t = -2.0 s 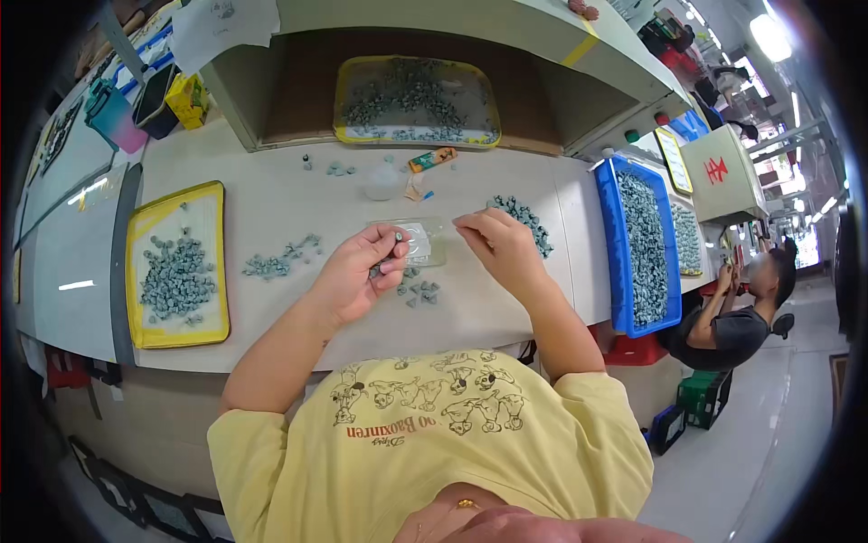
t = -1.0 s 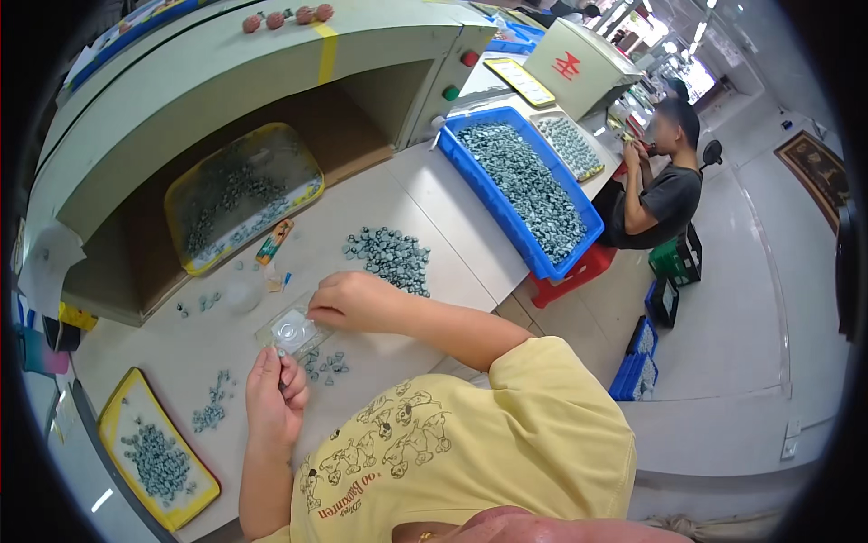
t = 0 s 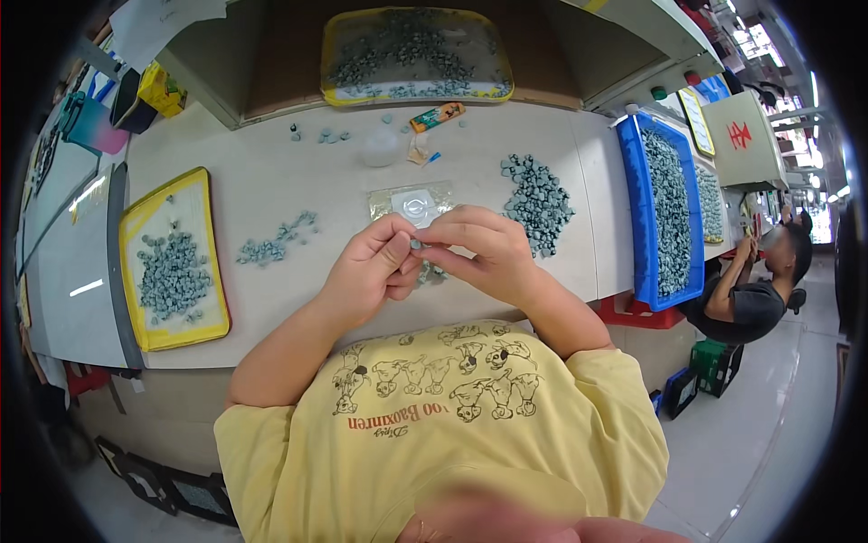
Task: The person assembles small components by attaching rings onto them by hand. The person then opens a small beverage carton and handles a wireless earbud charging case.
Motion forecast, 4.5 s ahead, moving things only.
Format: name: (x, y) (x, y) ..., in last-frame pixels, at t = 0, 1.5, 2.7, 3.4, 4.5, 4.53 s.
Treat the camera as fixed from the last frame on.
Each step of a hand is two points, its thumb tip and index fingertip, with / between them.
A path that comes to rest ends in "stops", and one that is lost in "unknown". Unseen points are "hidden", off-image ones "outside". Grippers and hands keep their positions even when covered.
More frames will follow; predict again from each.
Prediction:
small grey-green plastic component: (415, 244) (448, 225) (458, 200) (455, 198) (445, 226) (444, 226)
left hand: (401, 228)/(413, 246) (436, 231)/(445, 230) (441, 221)/(443, 242) (439, 215)/(439, 247) (431, 214)/(427, 249) (430, 214)/(427, 249)
right hand: (427, 255)/(423, 235) (461, 232)/(459, 219) (477, 219)/(466, 199) (481, 218)/(463, 194) (456, 233)/(456, 225) (454, 233)/(455, 226)

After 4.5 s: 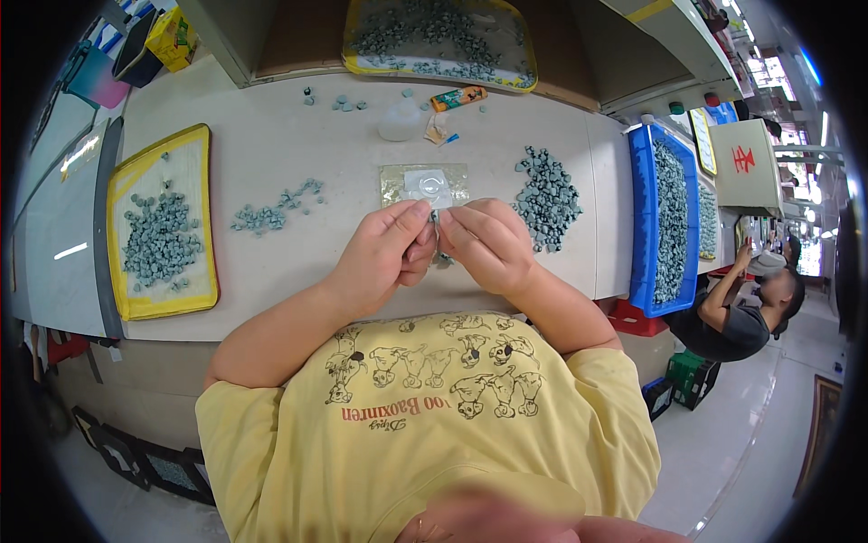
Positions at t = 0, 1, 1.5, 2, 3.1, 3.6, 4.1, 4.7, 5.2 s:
small grey-green plastic component: hidden hidden hidden hidden (436, 213) (430, 186) (427, 186) (438, 184) (425, 188)
handful of small grey-green components: (406, 252) hidden hidden hidden hidden (409, 244) (401, 236) (380, 222) hidden
left hand: (421, 202)/(414, 239) (422, 211)/(415, 243) (419, 219)/(418, 243) (433, 231)/(443, 244) (425, 226)/(433, 239) (430, 247)/(440, 247) (422, 234)/(431, 237) (408, 213)/(415, 210) (389, 197)/(396, 221)
right hand: (444, 225)/(447, 218) (493, 190)/(488, 179) (520, 198)/(514, 186) (483, 232)/(475, 218) (452, 219)/(447, 207) (454, 211)/(439, 186) (444, 202)/(438, 183) (446, 193)/(444, 190) (446, 206)/(435, 188)

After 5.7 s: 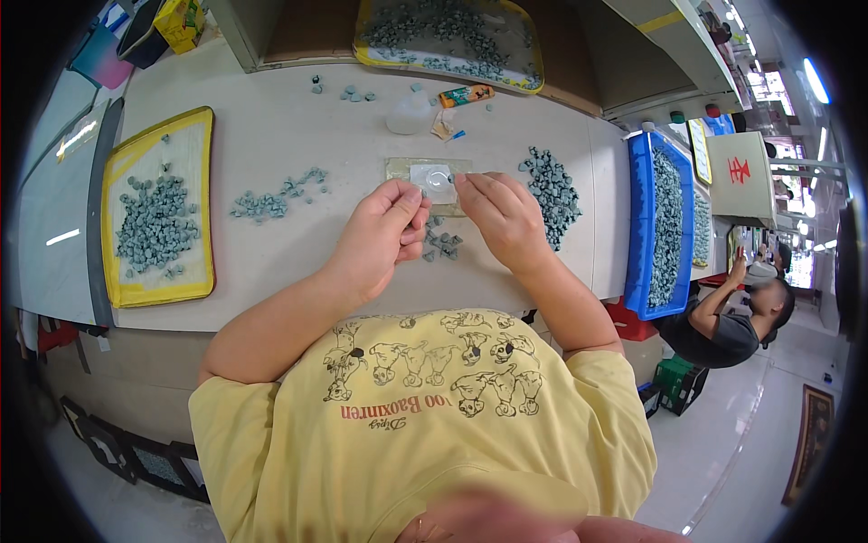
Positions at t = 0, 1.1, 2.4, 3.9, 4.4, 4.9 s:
small grey-green plastic component: (452, 179) (436, 199) (445, 214) (432, 182) (432, 196) (412, 209)
left hand: (415, 189)/(425, 205) (425, 202)/(425, 218) (439, 209)/(448, 218) (424, 218)/(433, 216) (408, 195)/(410, 222) (400, 192)/(401, 225)
right hand: (469, 203)/(461, 179) (448, 211)/(440, 193) (456, 215)/(456, 202) (456, 207)/(442, 182) (440, 207)/(437, 203) (428, 214)/(423, 206)

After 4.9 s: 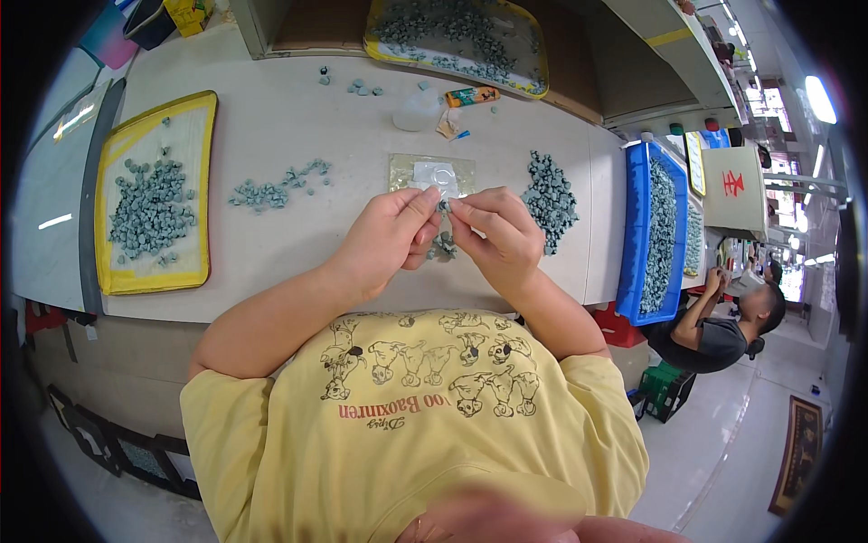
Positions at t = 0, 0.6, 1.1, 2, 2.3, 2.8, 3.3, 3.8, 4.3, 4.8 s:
small grey-green plastic component: hidden hidden hidden hidden hidden hidden (453, 220) (449, 214) (450, 214) (449, 187)
left hand: (432, 188)/(431, 222) (425, 192)/(421, 223) (421, 197)/(414, 223) (434, 211)/(419, 233) (431, 212)/(429, 222) (434, 215)/(441, 217) (437, 214)/(451, 228) (443, 213)/(451, 225) (440, 215)/(446, 225) (417, 239)/(431, 234)
right hand: (457, 212)/(457, 204) (441, 218)/(449, 213) (436, 219)/(437, 211) (487, 211)/(472, 199) (482, 222)/(465, 210) (531, 172)/(525, 163) (475, 226)/(468, 213) (457, 225)/(459, 210) (460, 224)/(455, 212) (463, 204)/(458, 192)

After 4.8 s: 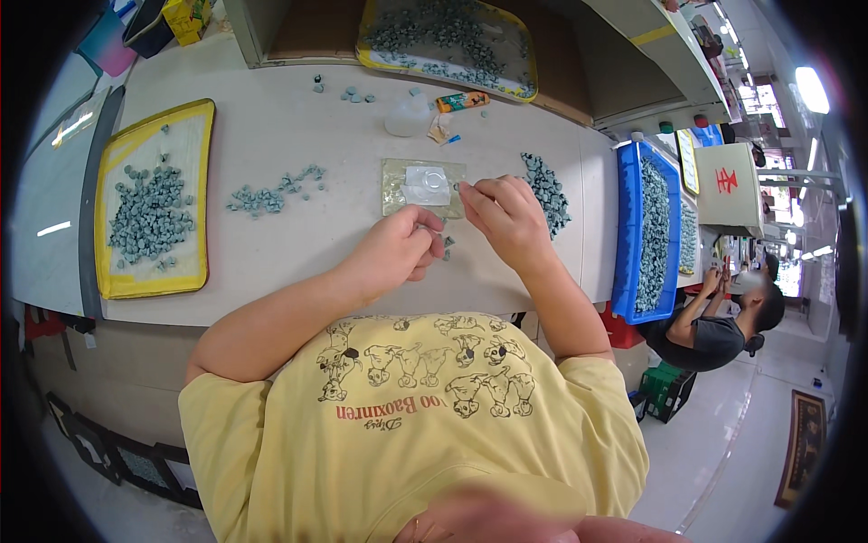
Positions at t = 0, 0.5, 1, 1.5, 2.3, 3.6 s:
small grey-green plastic component: (458, 186) (434, 182) (456, 177) (456, 179) (476, 185) (600, 242)
handful of small grey-green components: (414, 225) (407, 229) (401, 233) (388, 220) (407, 236) hidden
left hand: (428, 238)/(441, 233) (428, 222)/(433, 238) (430, 227)/(437, 231) (420, 211)/(429, 211) (440, 235)/(436, 238) (572, 271)/(572, 266)
right hand: (472, 203)/(468, 190) (453, 206)/(443, 185) (462, 186)/(462, 178) (464, 187)/(461, 185) (484, 193)/(481, 190) (606, 249)/(599, 245)

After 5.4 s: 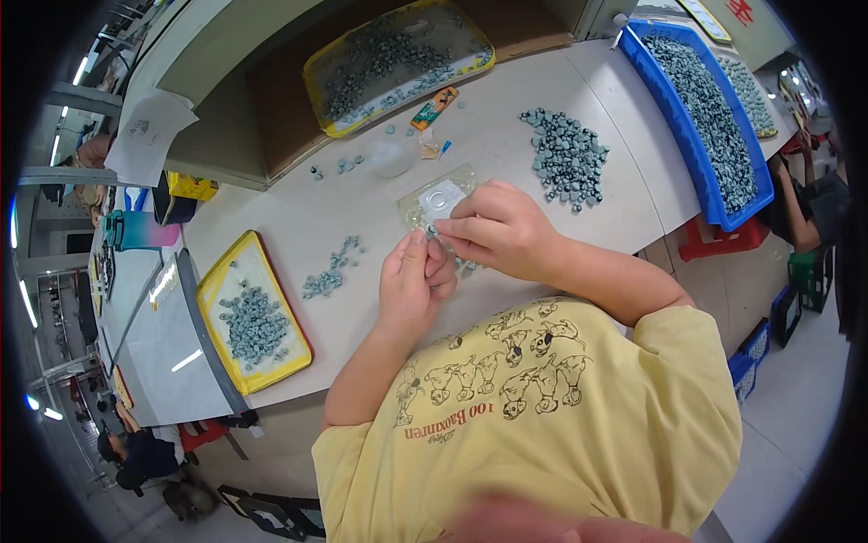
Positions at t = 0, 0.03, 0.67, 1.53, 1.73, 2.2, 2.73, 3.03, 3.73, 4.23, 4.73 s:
small grey-green plastic component: hidden hidden hidden hidden hidden hidden hidden hidden (446, 233) (448, 223) (427, 197)
left hand: (414, 229)/(431, 252) (414, 230)/(431, 253) (407, 233)/(426, 256) (423, 232)/(441, 253) (426, 234)/(446, 250) (427, 234)/(443, 251) (452, 244)/(459, 260) (455, 257)/(457, 240) (442, 233)/(463, 236) (433, 237)/(453, 235) (421, 240)/(434, 232)
right hand: (455, 241)/(447, 228) (454, 242)/(445, 228) (446, 246)/(434, 233) (449, 240)/(443, 226) (454, 241)/(444, 226) (451, 237)/(444, 227) (522, 146)/(503, 134) (540, 123)/(527, 114) (465, 241)/(454, 229) (467, 232)/(455, 218) (460, 215)/(436, 197)

